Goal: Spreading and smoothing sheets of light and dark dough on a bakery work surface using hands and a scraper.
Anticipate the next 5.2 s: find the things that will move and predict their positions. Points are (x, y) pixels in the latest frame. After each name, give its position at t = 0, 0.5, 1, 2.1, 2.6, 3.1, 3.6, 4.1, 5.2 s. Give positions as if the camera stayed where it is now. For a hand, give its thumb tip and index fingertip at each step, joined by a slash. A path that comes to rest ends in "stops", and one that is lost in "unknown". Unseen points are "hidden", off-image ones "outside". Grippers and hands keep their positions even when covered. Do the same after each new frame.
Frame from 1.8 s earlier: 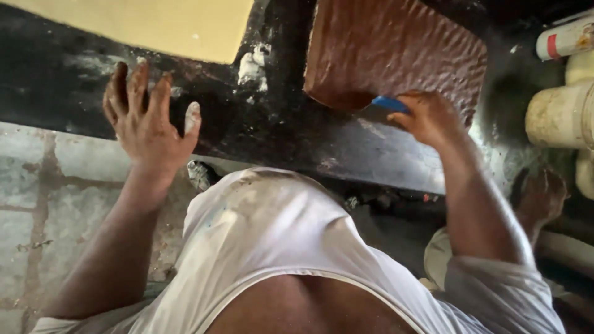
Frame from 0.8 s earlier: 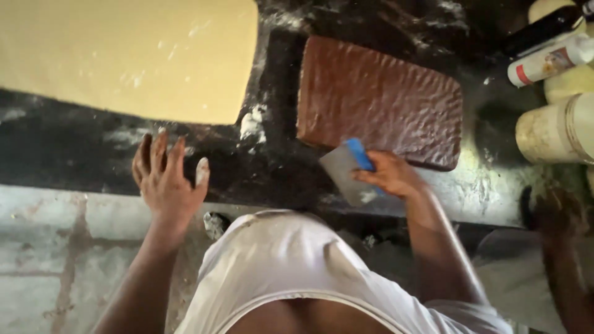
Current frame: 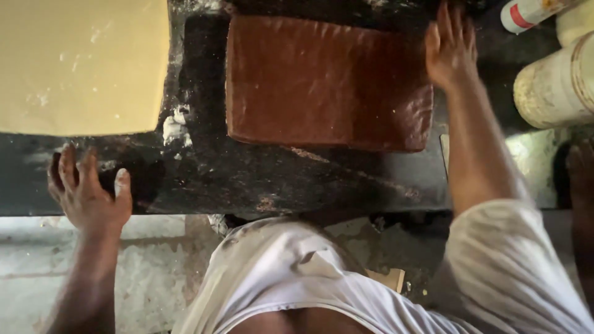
left hand: (123, 174)/(93, 155) (118, 172)/(86, 154) (118, 174)/(84, 153) (110, 177)/(77, 156) (109, 177)/(79, 153) (104, 176)/(75, 153) (102, 173)/(76, 153) (110, 171)/(81, 149) (123, 168)/(96, 150)
right hand: (437, 29)/(448, 7) outside outside (182, 4)/outside (175, 43)/(178, 9) (183, 53)/(179, 16) (191, 84)/(196, 46) (251, 82)/(263, 50) (362, 91)/(381, 67)

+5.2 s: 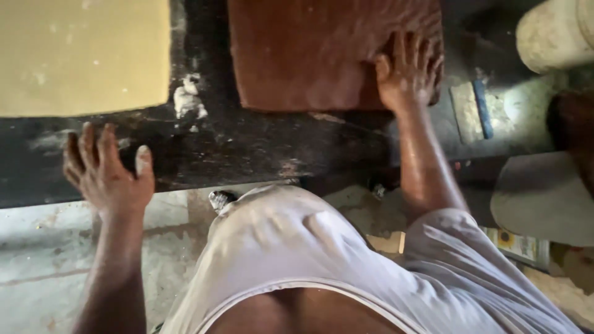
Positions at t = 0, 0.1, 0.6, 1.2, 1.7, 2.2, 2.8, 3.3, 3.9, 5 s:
left hand: (144, 149)/(111, 132) (143, 151)/(112, 133) (152, 152)/(121, 138) (166, 155)/(135, 133) (167, 153)/(131, 128) (160, 152)/(128, 132) (157, 158)/(125, 142) (163, 160)/(127, 144) (164, 160)/(126, 140) (154, 157)/(123, 135)
right hand: (380, 54)/(397, 28) (391, 56)/(408, 30) (417, 59)/(435, 34) (444, 22)/outside (434, 0)/outside outside outside outside outside (231, 68)/(231, 29)

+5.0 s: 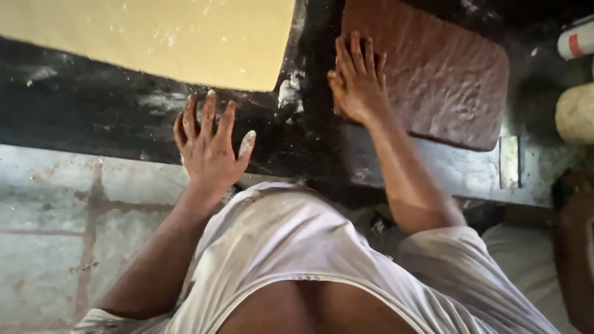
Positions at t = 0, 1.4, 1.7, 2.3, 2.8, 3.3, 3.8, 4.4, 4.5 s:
left hand: (248, 131)/(230, 102) (256, 130)/(234, 107) (255, 132)/(235, 110) (253, 134)/(233, 114) (248, 139)/(227, 117) (249, 140)/(229, 113) (247, 141)/(226, 114) (253, 141)/(233, 114) (254, 141)/(233, 113)
right hand: (333, 72)/(344, 37) (440, 94)/(463, 71) (464, 101)/(484, 84) (504, 104)/(522, 89) unknown

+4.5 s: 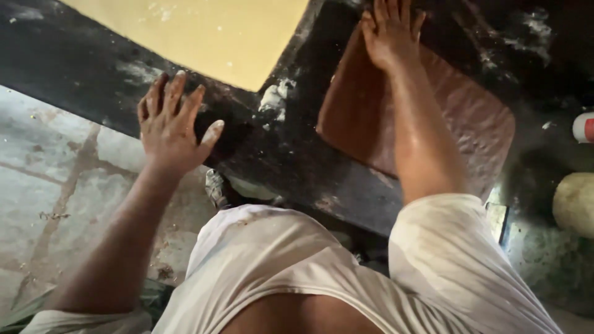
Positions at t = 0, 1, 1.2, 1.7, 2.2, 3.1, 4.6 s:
left hand: (219, 124)/(201, 90) (211, 115)/(193, 84) (211, 115)/(192, 82) (212, 115)/(195, 85) (212, 113)/(194, 81) (211, 117)/(193, 85) (213, 116)/(198, 88)
right hand: (368, 15)/outside (313, 79)/(330, 44) (316, 92)/(336, 57) (375, 38)/(397, 13) (340, 96)/(361, 64) (405, 24)/outside (532, 93)/(556, 79)

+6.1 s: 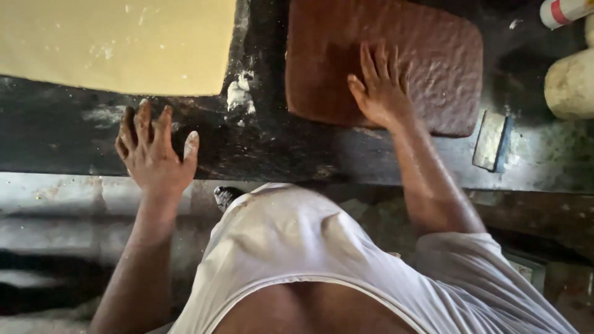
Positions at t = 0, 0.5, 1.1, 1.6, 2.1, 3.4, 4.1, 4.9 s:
left hand: (195, 131)/(170, 107) (197, 131)/(172, 108) (197, 128)/(174, 109) (199, 130)/(175, 112) (198, 133)/(177, 116) (199, 139)/(172, 118) (193, 147)/(165, 123) (190, 145)/(166, 118)
right hand: (350, 78)/(365, 43) (301, 76)/(314, 35) (394, 69)/(415, 39) (446, 75)/(465, 52) (505, 36)/(507, 23) outside (280, 32)/outside (293, 61)/(298, 38)

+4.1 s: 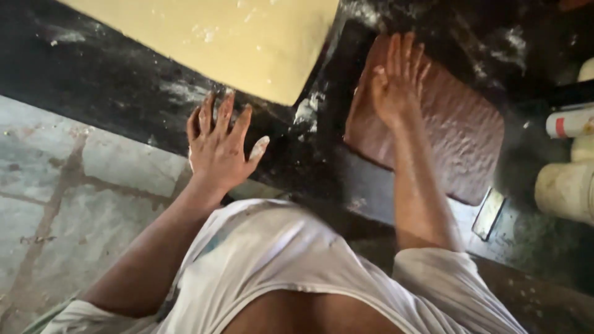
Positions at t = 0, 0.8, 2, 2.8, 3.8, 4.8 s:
right hand: (370, 66)/(388, 36) (371, 95)/(379, 77) (478, 81)/(496, 68) (505, 112)/(521, 104) (475, 164)/(498, 154) (364, 108)/(383, 75)

